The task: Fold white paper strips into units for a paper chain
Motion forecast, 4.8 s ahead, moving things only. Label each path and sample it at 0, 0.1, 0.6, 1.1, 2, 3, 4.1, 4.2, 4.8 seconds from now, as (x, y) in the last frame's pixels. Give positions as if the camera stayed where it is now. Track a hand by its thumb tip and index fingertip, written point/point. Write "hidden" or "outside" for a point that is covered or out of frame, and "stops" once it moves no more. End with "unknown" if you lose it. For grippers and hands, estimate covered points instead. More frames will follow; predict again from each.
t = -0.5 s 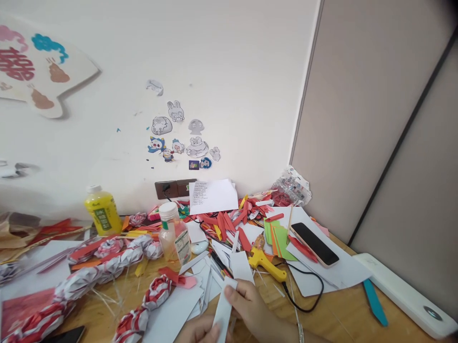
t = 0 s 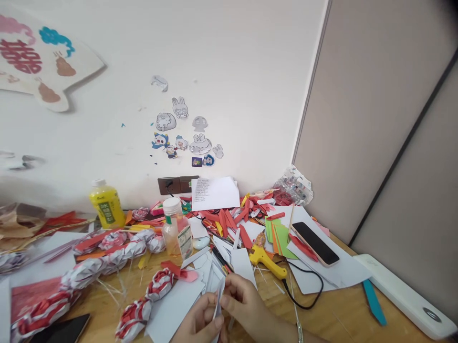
white paper strip: (218, 305) (219, 314) (215, 322) (218, 324) (225, 329) (228, 333) (222, 299) (222, 292) (219, 275)
right hand: (220, 299)/(220, 298) (219, 301)/(221, 303) (215, 310)/(216, 313) (223, 297)/(220, 301) (220, 301)/(216, 305) (221, 306)/(217, 310) (225, 308)/(214, 305) (218, 319)/(208, 316) (220, 302)/(219, 307)

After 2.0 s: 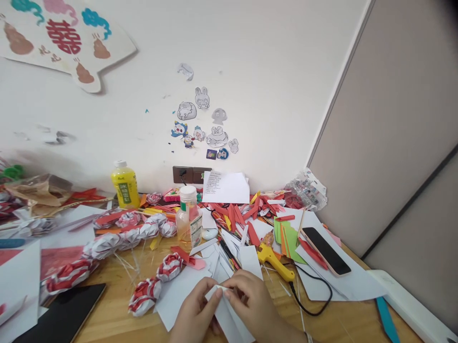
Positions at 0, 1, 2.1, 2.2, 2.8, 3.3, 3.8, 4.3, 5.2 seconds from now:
white paper strip: (230, 317) (233, 321) (230, 288) (230, 281) (228, 265) (225, 267) (226, 268) (225, 269) (219, 274)
left hand: (225, 286)/(222, 295) (223, 290)/(222, 301) (217, 281)/(211, 301) (215, 278)/(210, 297) (223, 284)/(218, 304) (228, 290)/(222, 308) (226, 286)/(223, 310) (228, 290)/(224, 312) (228, 287)/(224, 300)
right hand: (227, 290)/(222, 292) (227, 294)/(223, 298) (233, 297)/(223, 293) (225, 306)/(216, 301) (227, 291)/(226, 296) (229, 291)/(225, 290) (228, 293)/(224, 287) (230, 292)/(224, 288) (230, 291)/(226, 278)

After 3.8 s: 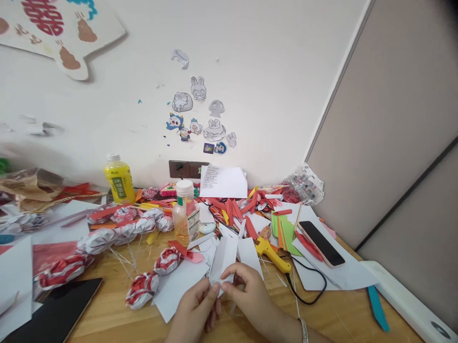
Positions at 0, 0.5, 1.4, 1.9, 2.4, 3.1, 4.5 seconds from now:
white paper strip: (223, 262) (223, 263) (217, 268) (217, 287) (221, 296) (223, 309) (227, 307)
left hand: (223, 280)/(220, 303) (225, 283)/(222, 305) (225, 281)/(221, 293) (219, 274)/(216, 286) (223, 285)/(225, 280) (217, 274)/(216, 293) (221, 280)/(225, 288)
right hand: (226, 286)/(221, 281) (227, 286)/(221, 281) (228, 284)/(224, 272) (233, 298)/(224, 283) (227, 286)/(215, 273) (226, 290)/(212, 276) (225, 288)/(220, 284)

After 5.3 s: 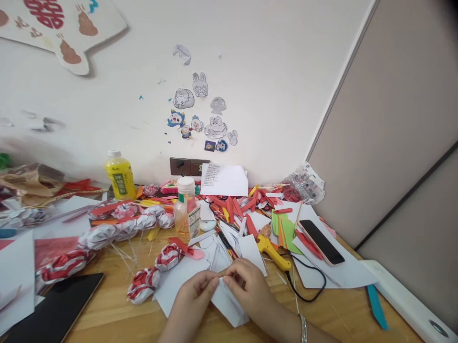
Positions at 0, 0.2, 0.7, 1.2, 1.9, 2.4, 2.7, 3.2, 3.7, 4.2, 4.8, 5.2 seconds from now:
white paper strip: (227, 304) (228, 307) (227, 312) (228, 303) (219, 260) (221, 260) (222, 262) (221, 263) (220, 265) (222, 262) (224, 263) (226, 271)
left hand: (221, 278)/(225, 283) (221, 278)/(223, 287) (220, 279)/(218, 297) (221, 284)/(214, 304) (215, 267)/(208, 278) (224, 275)/(220, 287) (226, 280)/(220, 294) (225, 278)/(218, 295) (227, 283)/(220, 298) (226, 280)/(221, 302) (220, 275)/(217, 290) (214, 274)/(212, 288)
right hand: (226, 277)/(227, 281) (226, 279)/(227, 284) (225, 282)/(225, 290) (224, 280)/(225, 291) (229, 280)/(218, 281) (224, 280)/(223, 275) (226, 280)/(225, 273) (225, 279)/(225, 283) (225, 279)/(223, 280) (226, 279)/(223, 272) (223, 278)/(220, 265) (244, 259)/(241, 257)

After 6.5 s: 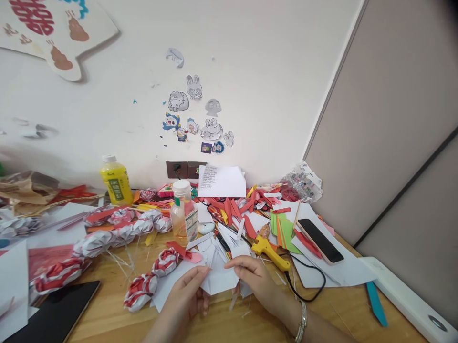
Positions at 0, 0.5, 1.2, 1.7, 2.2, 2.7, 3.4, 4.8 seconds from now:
white paper strip: (220, 279) (222, 279) (225, 287) (226, 286) (226, 289) (225, 298) (224, 296) (212, 275)
left hand: (210, 266)/(212, 276) (217, 274)/(216, 277) (220, 278)/(222, 278) (216, 279)/(221, 275) (221, 278)/(218, 296) (222, 285)/(217, 304) (222, 283)/(214, 302) (213, 272)/(208, 289)
right hand: (235, 267)/(225, 267) (229, 272)/(224, 270) (227, 278)/(222, 278) (229, 275)/(224, 275) (227, 278)/(221, 278) (226, 283)/(216, 284) (231, 276)/(221, 275) (224, 292)/(219, 276)

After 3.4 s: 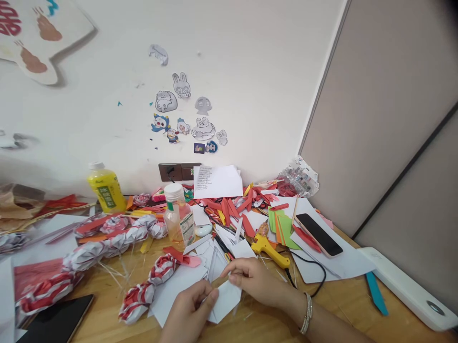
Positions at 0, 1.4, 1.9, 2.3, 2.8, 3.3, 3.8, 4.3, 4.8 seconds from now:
white paper strip: (224, 300) (211, 280) (216, 276) (217, 276) (216, 286) (218, 285) (219, 289) (219, 295) (222, 297)
left hand: (220, 287)/(214, 308) (211, 277)/(207, 294) (208, 271)/(207, 284) (211, 274)/(211, 265) (207, 273)/(208, 289) (217, 281)/(217, 287) (221, 283)/(220, 292) (221, 288)/(223, 298) (225, 288)/(225, 302)
right hand: (230, 279)/(220, 279) (224, 295)/(218, 280) (229, 279)/(231, 287) (230, 276)/(219, 272) (229, 279)/(217, 279) (227, 282)/(219, 282) (225, 283)/(217, 284) (224, 289)/(219, 291) (225, 290)/(225, 297)

